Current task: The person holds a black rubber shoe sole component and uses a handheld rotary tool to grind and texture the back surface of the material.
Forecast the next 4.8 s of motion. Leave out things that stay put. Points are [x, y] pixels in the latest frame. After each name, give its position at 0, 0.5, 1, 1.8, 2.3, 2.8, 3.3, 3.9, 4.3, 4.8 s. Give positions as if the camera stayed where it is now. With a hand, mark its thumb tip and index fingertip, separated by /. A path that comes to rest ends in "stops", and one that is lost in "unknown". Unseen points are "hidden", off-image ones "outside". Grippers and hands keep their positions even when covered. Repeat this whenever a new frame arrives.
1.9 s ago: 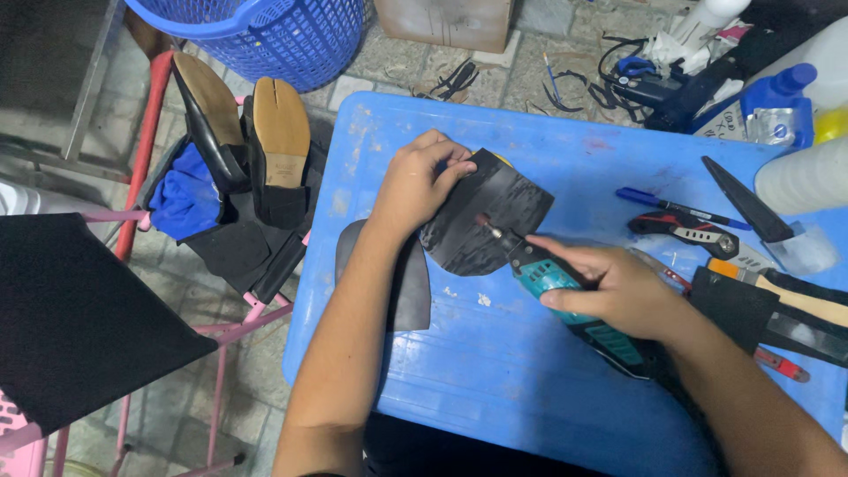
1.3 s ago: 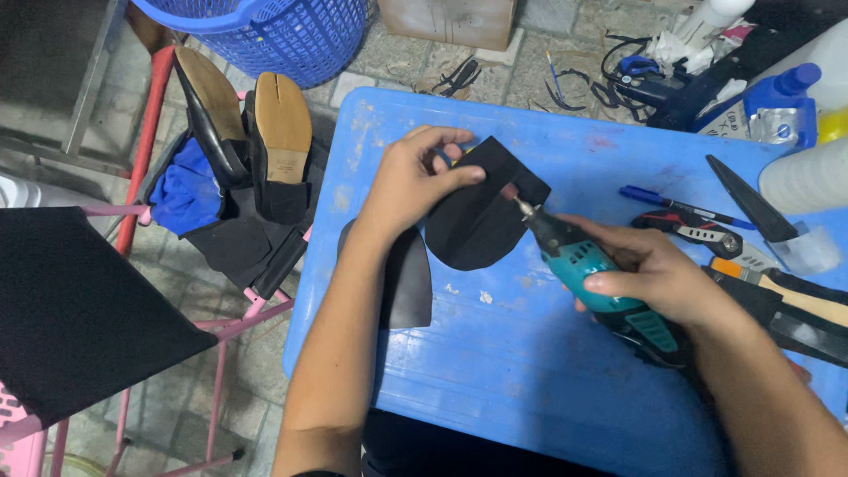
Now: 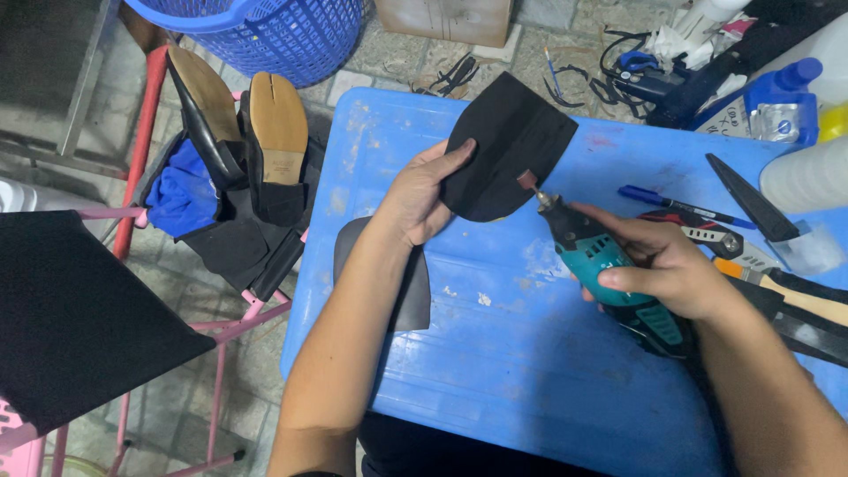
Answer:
black rubber sole piece: [506, 147] [520, 158] [523, 160] [526, 158] [522, 150] [521, 147] [520, 147] [521, 151] [529, 155] [528, 153]
teal and black rotary tool: [611, 276] [604, 275] [596, 279] [585, 285] [598, 279] [587, 285] [578, 292] [601, 275] [582, 287] [576, 292]
left hand: [468, 142]/[489, 133] [472, 145]/[497, 145] [474, 146]/[498, 148] [470, 144]/[500, 146] [461, 139]/[495, 137] [457, 134]/[494, 132] [455, 132]/[495, 126] [458, 139]/[497, 139] stops
right hand: [601, 281]/[573, 212] [584, 277]/[567, 209] [575, 278]/[560, 214] [567, 289]/[553, 225] [577, 278]/[566, 213] [570, 287]/[558, 217] [559, 298]/[540, 229] [585, 278]/[573, 209] [564, 295]/[548, 225] [558, 301]/[539, 231]

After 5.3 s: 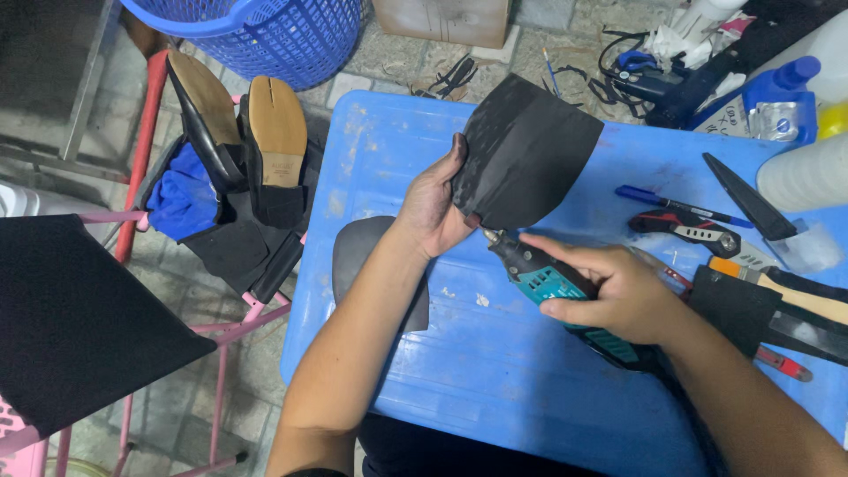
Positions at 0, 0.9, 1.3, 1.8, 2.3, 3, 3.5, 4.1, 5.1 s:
black rubber sole piece: [523, 151] [523, 151] [533, 161] [533, 158] [532, 156] [528, 154] [525, 151] [522, 164] [535, 165]
teal and black rotary tool: [567, 298] [579, 290] [592, 279] [583, 286] [569, 297] [579, 291] [575, 295] [615, 262] [579, 281]
left hand: [453, 140]/[496, 138] [453, 133]/[500, 135] [466, 140]/[512, 141] [465, 138]/[512, 140] [461, 144]/[507, 142] [458, 133]/[504, 131] [453, 137]/[500, 137] [464, 146]/[499, 144] [467, 145]/[511, 146]
right hand: [554, 314]/[529, 243] [562, 298]/[543, 227] [574, 281]/[563, 212] [565, 293]/[549, 222] [555, 312]/[532, 240] [561, 300]/[540, 229] [560, 307]/[535, 235] [599, 259]/[597, 190] [560, 287]/[547, 217]

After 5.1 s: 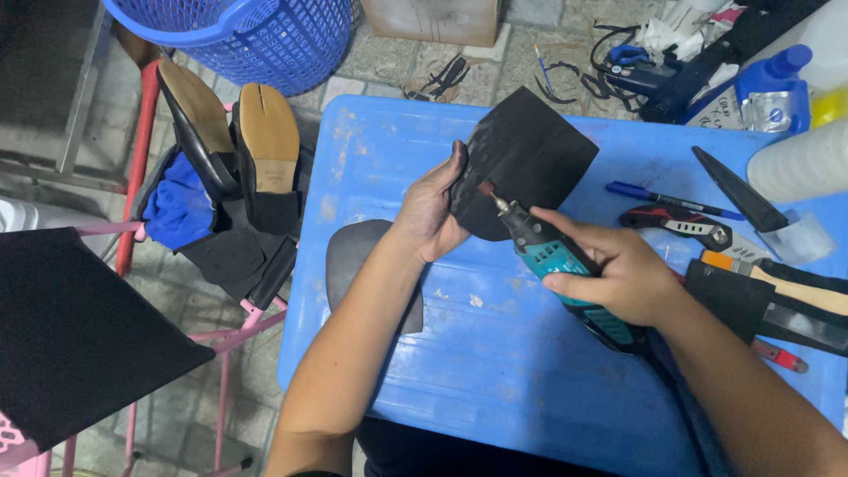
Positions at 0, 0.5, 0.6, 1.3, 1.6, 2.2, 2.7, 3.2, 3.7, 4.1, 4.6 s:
teal and black rotary tool: [568, 278] [566, 282] [578, 272] [568, 281] [604, 257] [579, 270] [583, 264] [570, 276] [586, 265] stops
left hand: [452, 146]/[496, 145] [449, 144]/[495, 144] [446, 141]/[491, 139] [454, 146]/[497, 148] [457, 149]/[492, 148] [457, 150]/[490, 151] [454, 150]/[489, 149] [455, 144]/[490, 147] [448, 143]/[487, 140] [444, 141]/[485, 141] [439, 143]/[479, 142]
right hand: [550, 285]/[535, 215] [550, 290]/[533, 220] [563, 278]/[548, 208] [552, 289]/[536, 215] [583, 259]/[580, 184] [565, 278]/[552, 209] [565, 273]/[555, 200] [552, 284]/[537, 212] [569, 272]/[560, 199] [577, 267]/[571, 195] [575, 270]/[567, 199]

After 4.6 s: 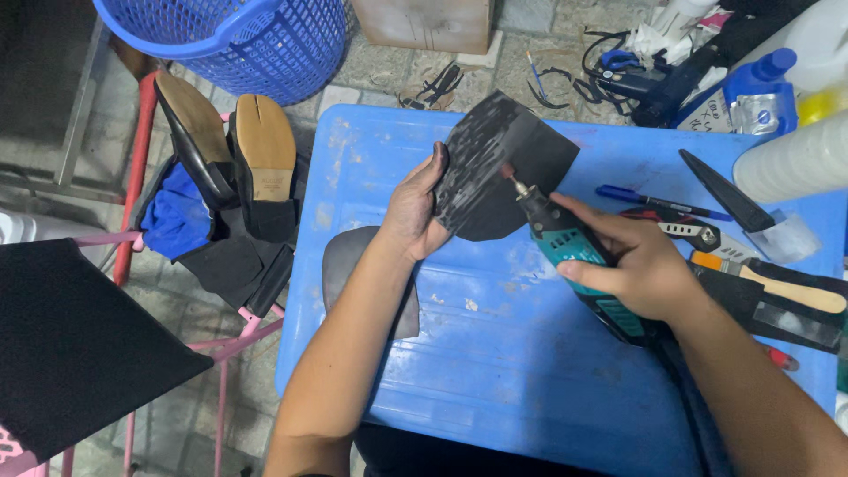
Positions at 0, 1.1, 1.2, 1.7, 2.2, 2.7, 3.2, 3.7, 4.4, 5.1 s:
black rubber sole piece: [504, 166] [511, 176] [512, 179] [510, 180] [511, 182] [512, 187] [513, 187] [514, 191] [482, 198] [484, 224]
teal and black rotary tool: [582, 266] [582, 284] [578, 287] [575, 287] [584, 281] [602, 277] [578, 288] [570, 294] [613, 272] [586, 282]
left hand: [433, 147]/[473, 147] [458, 155]/[490, 155] [459, 158]/[489, 157] [457, 156]/[486, 159] [457, 156]/[486, 159] [467, 171]/[490, 160] [466, 172]/[492, 160] [469, 173]/[495, 163] [460, 200]/[468, 156] [473, 182]/[494, 178]
right hand: [568, 272]/[560, 203] [585, 274]/[557, 213] [582, 276]/[560, 212] [575, 276]/[559, 217] [584, 272]/[569, 214] [603, 270]/[584, 203] [575, 283]/[556, 222] [562, 294]/[544, 233] [628, 267]/[610, 193] [589, 282]/[565, 217]

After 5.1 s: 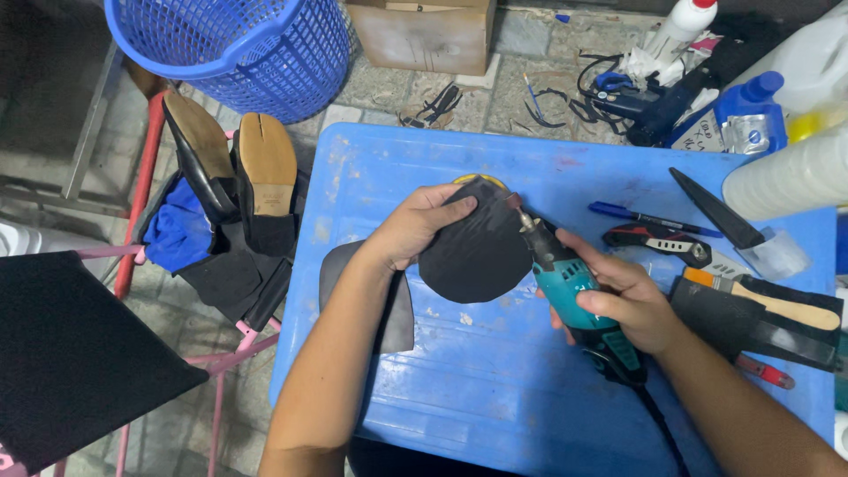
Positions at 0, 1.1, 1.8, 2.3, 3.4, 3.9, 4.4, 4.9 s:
right hand: [583, 300]/[560, 236] [581, 309]/[558, 251] [581, 306]/[561, 248] [573, 308]/[556, 251] [579, 298]/[564, 240] [578, 302]/[561, 241] [567, 309]/[549, 249] [564, 308]/[547, 248]

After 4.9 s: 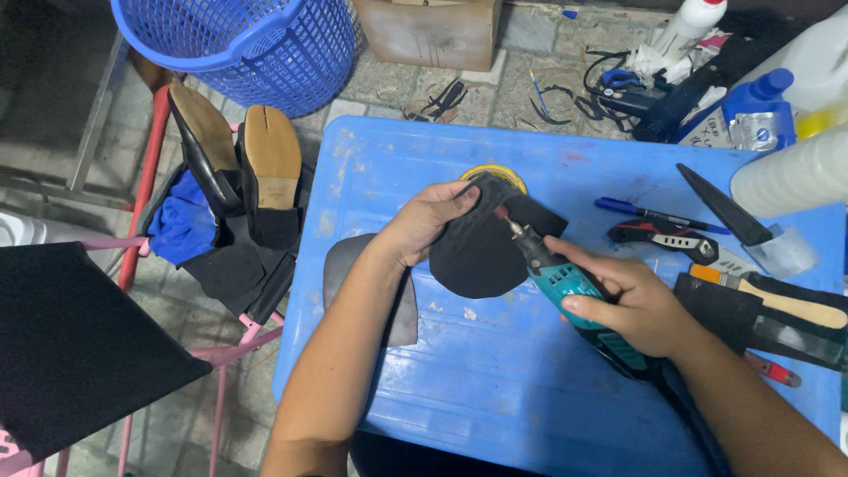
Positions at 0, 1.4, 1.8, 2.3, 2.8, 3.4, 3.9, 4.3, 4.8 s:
teal and black rotary tool: [579, 302] [591, 290] [594, 288] [584, 295] [595, 290] [588, 296] [599, 293] [600, 295] [592, 301]
right hand: [568, 304]/[551, 244] [578, 288]/[564, 230] [583, 285]/[571, 227] [575, 297]/[558, 236] [585, 292]/[571, 232] [578, 297]/[562, 235] [592, 297]/[578, 236] [592, 298]/[578, 237] [583, 308]/[564, 245]

